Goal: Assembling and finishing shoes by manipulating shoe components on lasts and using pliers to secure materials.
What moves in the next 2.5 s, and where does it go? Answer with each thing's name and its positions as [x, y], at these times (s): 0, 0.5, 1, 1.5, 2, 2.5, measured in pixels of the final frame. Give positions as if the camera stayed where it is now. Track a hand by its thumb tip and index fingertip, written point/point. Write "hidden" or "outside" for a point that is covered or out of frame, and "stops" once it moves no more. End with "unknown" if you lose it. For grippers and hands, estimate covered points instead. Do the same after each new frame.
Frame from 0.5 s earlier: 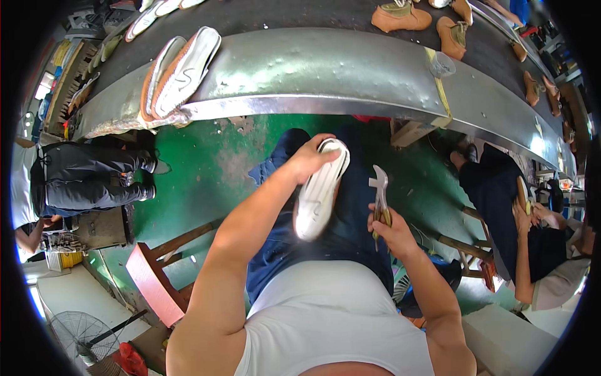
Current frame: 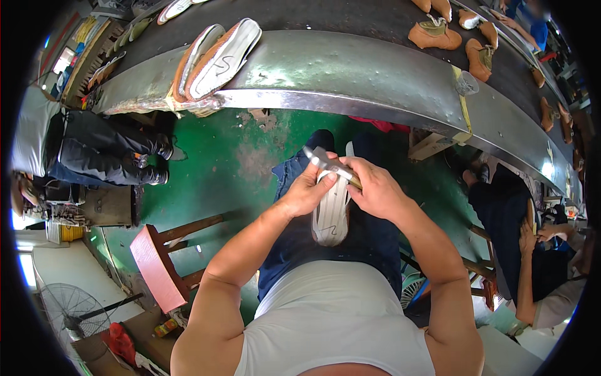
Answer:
tan shoe on a last with white insole: [331, 207] [326, 203] [330, 204] [331, 203] [333, 202] [341, 201]
metal lasting pliers with yellowish handles: [340, 170] [364, 196] [381, 180] [354, 193] [366, 198] [386, 150]
left hand: [335, 177]/[336, 155] [327, 174]/[327, 156] [329, 174]/[330, 155] [329, 173]/[331, 154] [333, 171]/[333, 155] [347, 162]/[348, 149]
right hand: [348, 186]/[350, 161] [363, 213]/[360, 209] [383, 195]/[375, 190] [353, 209]/[354, 206] [368, 218]/[371, 216] [381, 161]/[368, 158]

